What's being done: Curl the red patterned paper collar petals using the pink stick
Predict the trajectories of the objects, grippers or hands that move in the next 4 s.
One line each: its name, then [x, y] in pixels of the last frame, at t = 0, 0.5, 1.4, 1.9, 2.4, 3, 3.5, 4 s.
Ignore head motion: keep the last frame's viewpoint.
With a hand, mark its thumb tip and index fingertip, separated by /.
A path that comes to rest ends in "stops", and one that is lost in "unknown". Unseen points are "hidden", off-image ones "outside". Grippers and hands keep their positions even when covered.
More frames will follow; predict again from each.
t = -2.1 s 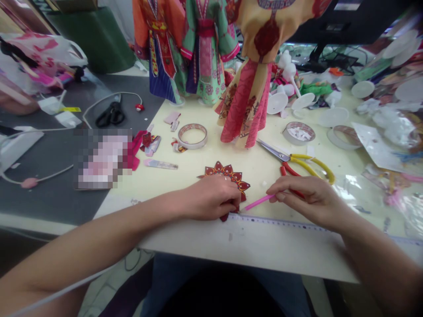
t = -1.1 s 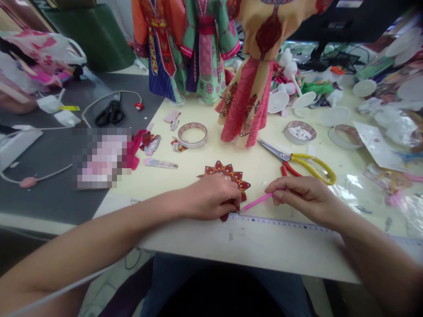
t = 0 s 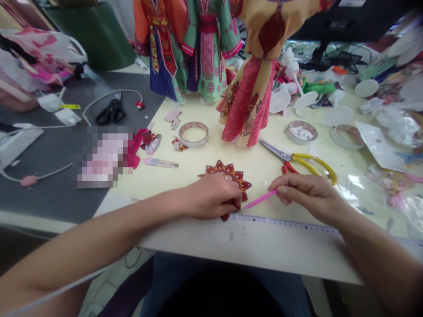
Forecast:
pink stick: [260, 199] [259, 197] [259, 198] [260, 197] [260, 196] [262, 193] [263, 190] [263, 189]
left hand: [236, 206]/[237, 211] [235, 210]/[237, 212] [235, 212]/[238, 212] [234, 211]/[237, 212] [239, 210]/[236, 208] [240, 205]/[237, 207] [242, 200]/[239, 205] [245, 198]/[239, 204]
right hand: [278, 190]/[270, 193] [274, 188]/[269, 194] [273, 187]/[269, 195] [275, 185]/[278, 198] [275, 184]/[285, 201] [277, 182]/[286, 199] [280, 180]/[287, 196] [279, 179]/[289, 195]

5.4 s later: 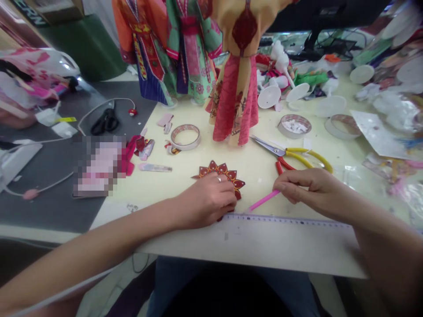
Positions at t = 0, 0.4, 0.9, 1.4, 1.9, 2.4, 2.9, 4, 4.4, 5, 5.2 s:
pink stick: [264, 199] [266, 194] [268, 190] [269, 188] [273, 181] [273, 181] [271, 183] [257, 189] [257, 189] [257, 194] [257, 195]
left hand: [236, 206]/[232, 208] [233, 208]/[232, 211] [232, 206]/[230, 211] [234, 209]/[231, 214] [227, 221]/[231, 222] [225, 209]/[236, 214] [228, 197]/[229, 204] [229, 197]/[229, 204] [229, 197]/[230, 203] [226, 204]/[227, 210] [225, 214]/[232, 213]
right hand: [277, 189]/[290, 201] [281, 183]/[295, 196] [284, 179]/[296, 192] [285, 177]/[298, 191] [293, 170]/[294, 183] [294, 171]/[293, 180] [290, 172]/[296, 186] [275, 178]/[278, 189] [274, 178]/[280, 191] [272, 183]/[278, 194] [270, 184]/[276, 195]

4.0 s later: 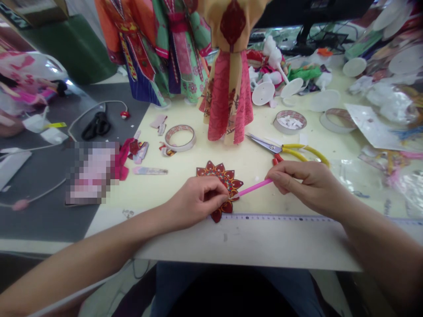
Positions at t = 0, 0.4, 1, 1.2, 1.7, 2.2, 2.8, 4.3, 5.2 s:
pink stick: [254, 188] [254, 188] [255, 193] [255, 194] [252, 196] [252, 198] [252, 199] [251, 200] [258, 202]
left hand: [226, 198]/[227, 204] [226, 198]/[228, 204] [224, 205]/[224, 211] [223, 215]/[230, 214] [221, 224]/[228, 219] [220, 225]/[227, 219] [220, 224]/[228, 218] [225, 238]/[234, 214] [232, 263]/[232, 212]
right hand: [271, 176]/[275, 187] [271, 176]/[278, 189] [269, 181]/[276, 192] [267, 182]/[274, 193] [263, 185]/[270, 195] [263, 187]/[270, 197] [261, 186]/[274, 198] [261, 188]/[283, 198] [272, 198]/[270, 198]

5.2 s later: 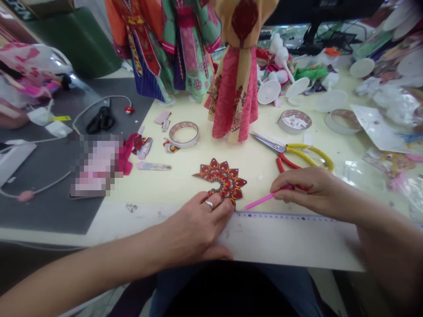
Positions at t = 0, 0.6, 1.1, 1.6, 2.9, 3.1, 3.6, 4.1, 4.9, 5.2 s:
red patterned paper collar: [223, 179] [223, 180] [224, 180] [224, 180] [220, 196] [222, 196] [231, 197] [225, 192] [221, 189] [220, 189]
pink stick: [262, 200] [273, 192] [276, 187] [280, 166] [264, 174] stops
scissors with red and yellow handles: [285, 151] [285, 151] [285, 151] [285, 151] [285, 151] [287, 153] [287, 152] [316, 156] [279, 200] [278, 201]
left hand: [234, 259]/[234, 209] [230, 261]/[233, 209] [234, 263]/[233, 210] [235, 257]/[235, 207] [227, 201]/[233, 201] [230, 202]/[226, 207] [240, 185]/[241, 178] [235, 175]/[232, 175] [227, 172]/[225, 172] [226, 170]/[224, 170]
right hand: [276, 196]/[273, 197] [287, 189]/[285, 187] [291, 184]/[288, 182] [295, 165]/[292, 163] [285, 171]/[288, 170] [297, 171]/[303, 168] [293, 164]/[299, 155] [320, 176]/[322, 159] [273, 230]/[274, 183] [271, 230]/[272, 182]

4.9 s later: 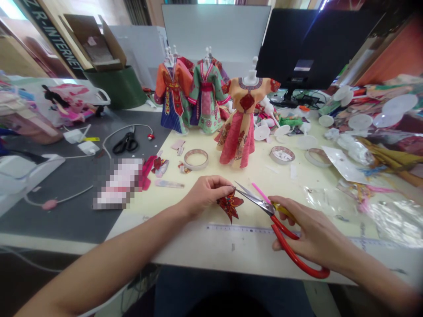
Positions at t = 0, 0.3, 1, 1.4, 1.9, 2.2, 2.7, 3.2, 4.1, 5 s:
red patterned paper collar: [230, 203] [230, 203] [230, 206] [230, 207] [229, 202] [231, 195] [234, 201] [236, 205] [240, 215] [244, 220]
scissors with red and yellow handles: [275, 214] [274, 214] [266, 212] [266, 211] [289, 196] [296, 194] [294, 194] [290, 191] stops
left hand: [235, 189]/[233, 190] [235, 188]/[233, 188] [238, 192]/[235, 193] [236, 193]/[234, 194] [235, 188]/[231, 190] [233, 188]/[231, 192] [236, 191]/[233, 192] [241, 198]/[236, 200] [242, 208]/[246, 185] [234, 209]/[245, 179]
right hand: [272, 241]/[270, 201] [271, 241]/[268, 200] [264, 236]/[262, 199] [262, 231]/[264, 201] [285, 208]/[292, 188] [296, 202]/[302, 190] [299, 202]/[296, 192] [239, 205]/[243, 207] [255, 208]/[252, 204] [262, 212]/[260, 213]

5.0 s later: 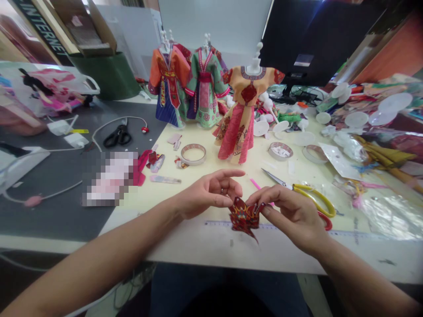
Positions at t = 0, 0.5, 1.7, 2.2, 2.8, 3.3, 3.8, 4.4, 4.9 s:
red patterned paper collar: [245, 217] [246, 221] [227, 204] stops
pink stick: [256, 185] [256, 185] [256, 185] [256, 185] [256, 185] [256, 185] [256, 185] [278, 185] [297, 162]
left hand: [234, 205]/[245, 175] [240, 221]/[251, 196] [218, 184]/[222, 169] [220, 174]/[222, 168] [220, 174]/[221, 170] [212, 163]/[213, 161] [211, 161]/[213, 161] [213, 164]/[215, 162] [221, 170]/[224, 169]
right hand: [263, 208]/[261, 209] [263, 208]/[261, 210] [275, 184]/[272, 183] [270, 171]/[267, 172] [280, 163]/[281, 170] [299, 159]/[302, 171] [276, 184]/[274, 178] [277, 185]/[267, 181] [285, 168]/[280, 165]

